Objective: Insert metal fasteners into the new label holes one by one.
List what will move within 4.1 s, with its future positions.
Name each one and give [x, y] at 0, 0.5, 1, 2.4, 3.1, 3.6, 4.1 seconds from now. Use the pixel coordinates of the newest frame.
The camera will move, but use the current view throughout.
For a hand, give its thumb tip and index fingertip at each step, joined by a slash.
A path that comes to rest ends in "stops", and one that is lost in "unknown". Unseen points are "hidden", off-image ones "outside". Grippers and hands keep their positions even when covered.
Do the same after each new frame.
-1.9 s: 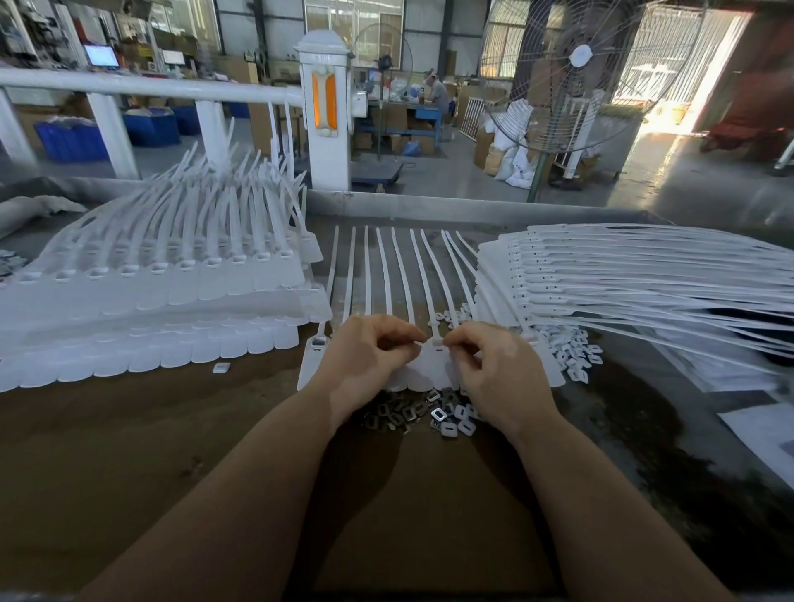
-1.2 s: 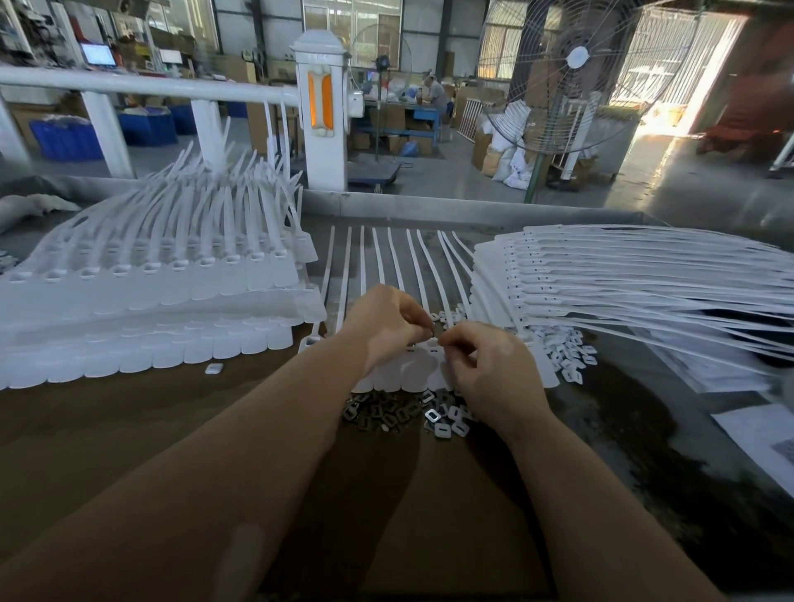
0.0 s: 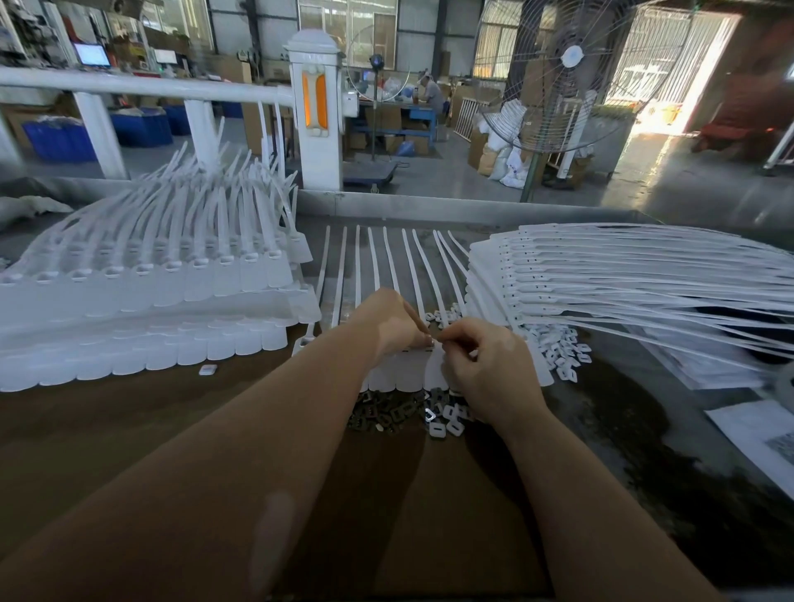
small metal fastener: hidden hidden hidden [411, 344] [422, 332] [447, 337] [453, 342]
left hand: [436, 341]/[431, 335] [423, 341]/[432, 334] [438, 395]/[455, 387] [408, 345]/[417, 335] [416, 331]/[419, 327] [451, 333]/[449, 332] [457, 342]/[453, 341]
right hand: [449, 339]/[436, 336] [448, 339]/[437, 335] [449, 339]/[437, 337] [446, 341]/[433, 337] [491, 330]/[480, 322] [484, 333]/[473, 326] [484, 336]/[472, 327]

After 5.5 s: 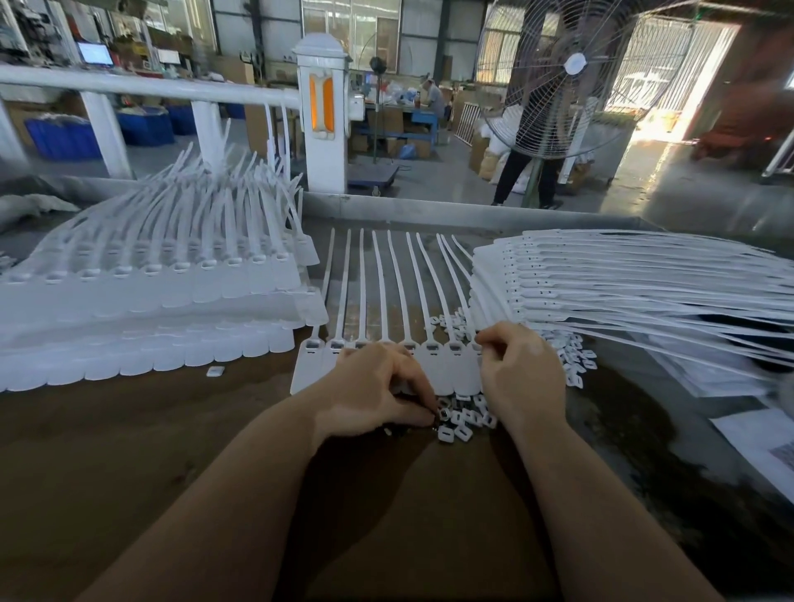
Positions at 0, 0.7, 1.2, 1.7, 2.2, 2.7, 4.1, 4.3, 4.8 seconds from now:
small metal fastener: [437, 418] [429, 348] [461, 338] [469, 343] stops
left hand: [441, 420]/[444, 417] [428, 338]/[430, 340] [463, 332]/[459, 327] [471, 343]/[466, 340] [462, 328]/[461, 325] [439, 378]/[447, 377] [427, 366]/[432, 365] [431, 374]/[434, 373] [430, 376]/[438, 371]
right hand: [491, 340]/[478, 335] [517, 346]/[498, 327] [508, 349]/[492, 335] [503, 343]/[491, 334] [505, 344]/[491, 334] [507, 348]/[489, 339] stops

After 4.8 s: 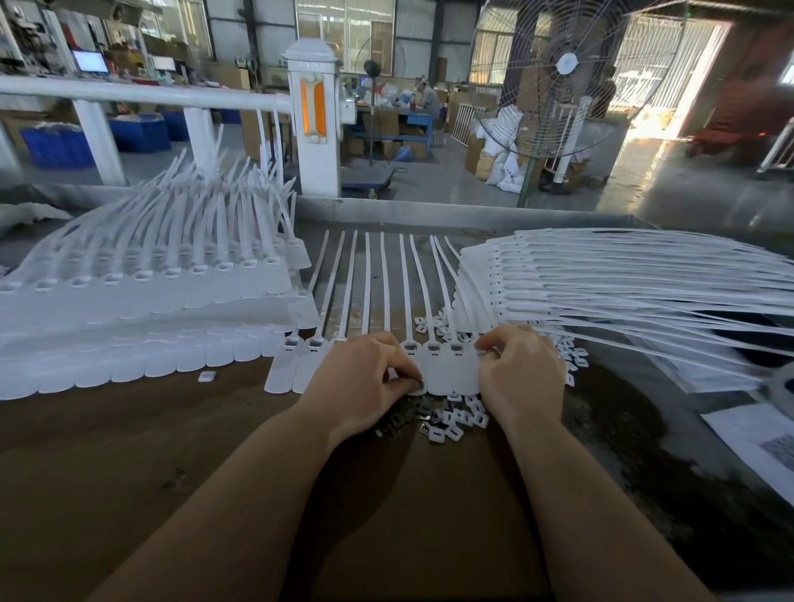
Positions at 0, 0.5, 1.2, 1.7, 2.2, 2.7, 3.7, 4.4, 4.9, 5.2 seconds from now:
small metal fastener: hidden hidden [427, 394] [412, 362] [413, 352] [414, 350] [471, 335] [483, 341] stops
left hand: [422, 377]/[430, 372] [427, 382]/[430, 376] [429, 380]/[430, 377] [411, 349]/[417, 353] [413, 352]/[418, 352] [414, 354]/[420, 349] [472, 332]/[476, 333] [489, 336]/[481, 338] [431, 324]/[437, 322] [381, 335]/[390, 331]
right hand: [493, 347]/[477, 338] [496, 348]/[480, 338] [494, 346]/[480, 338] [494, 346]/[480, 338] [493, 344]/[479, 336] [499, 347]/[485, 332] [508, 338]/[499, 321] [505, 341]/[495, 325] [510, 347]/[492, 329] [496, 350]/[476, 337]

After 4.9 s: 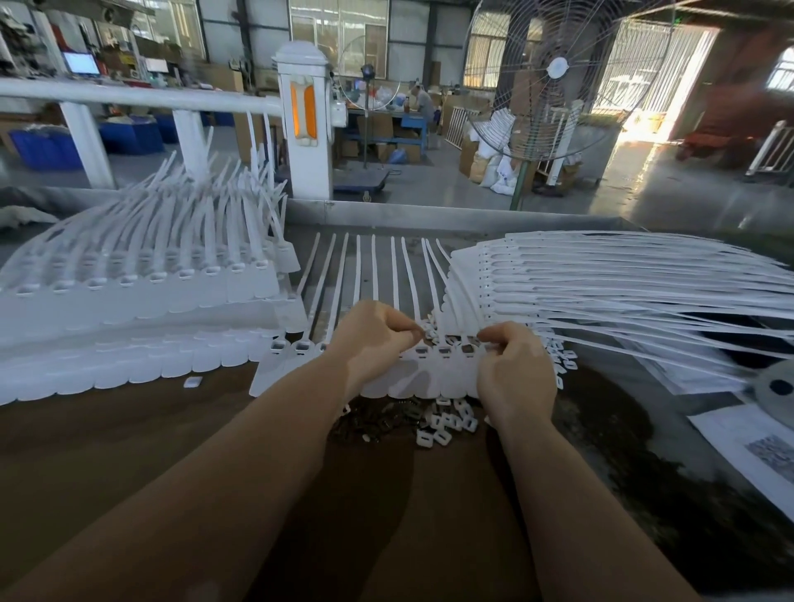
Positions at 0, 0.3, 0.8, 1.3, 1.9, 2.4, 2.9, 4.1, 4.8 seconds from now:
small metal fastener: hidden hidden hidden hidden hidden hidden [420, 413] [390, 353] [400, 372]
left hand: [417, 328]/[424, 326] [368, 339]/[376, 336] [363, 346]/[376, 339] [363, 347]/[376, 341] [366, 347]/[377, 340] [396, 361]/[403, 363] [421, 411]/[430, 402] [389, 357]/[397, 349] [401, 371]/[409, 369]
right hand: [497, 351]/[479, 332] [483, 354]/[463, 341] [480, 350]/[466, 340] [490, 352]/[469, 338] [496, 350]/[477, 332] [489, 354]/[473, 334] [480, 355]/[469, 340] [470, 347]/[451, 344] [468, 348]/[449, 346]

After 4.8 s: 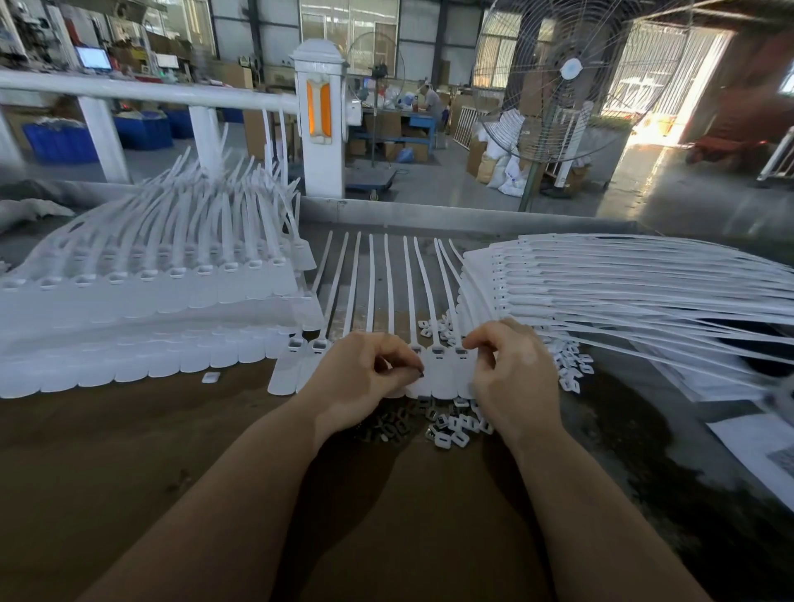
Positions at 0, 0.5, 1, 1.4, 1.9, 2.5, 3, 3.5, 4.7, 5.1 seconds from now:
small metal fastener: [422, 371] [421, 355] [427, 356] [466, 339] [508, 347] [511, 349] [507, 348] [508, 349] [508, 349] hidden
left hand: [422, 370]/[431, 369] [420, 358]/[430, 345] [427, 359]/[430, 353] [431, 360]/[435, 356] [424, 361]/[431, 356] [422, 363]/[429, 357] [421, 364]/[429, 359] [408, 344]/[414, 341] [343, 321]/[350, 321] [356, 324]/[365, 323]
right hand: [487, 349]/[469, 346] [471, 350]/[456, 345] [433, 355]/[429, 354] [471, 332]/[466, 338] [526, 346]/[512, 340] [531, 347]/[515, 340] [519, 344]/[510, 337] [525, 337]/[516, 327] [550, 341]/[541, 331] [465, 337]/[461, 333]

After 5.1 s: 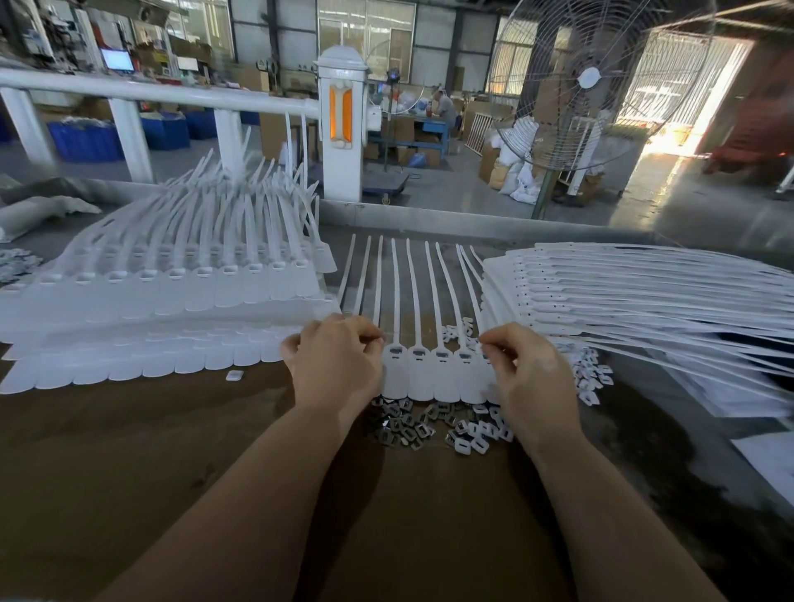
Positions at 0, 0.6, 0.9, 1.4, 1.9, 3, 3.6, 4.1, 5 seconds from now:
strip of white plastic seal labels: [429, 351] [432, 351] [432, 351] [432, 351] [430, 352] [435, 358] [437, 360] stops
small metal fastener: hidden [445, 352] [444, 352] [403, 335] [392, 336] [328, 341] [333, 344] [339, 353] [338, 354]
left hand: [376, 327]/[384, 326] [445, 351]/[452, 344] [441, 350]/[449, 347] [403, 333]/[412, 319] [394, 330]/[393, 327] [326, 337]/[327, 335] [329, 335]/[329, 331] [335, 350]/[340, 345] [333, 359]/[342, 347]
right hand: [484, 343]/[479, 339] [444, 355]/[444, 354] [447, 354]/[437, 351] [456, 358]/[443, 352] [450, 358]/[440, 354] [462, 353]/[456, 362] stops

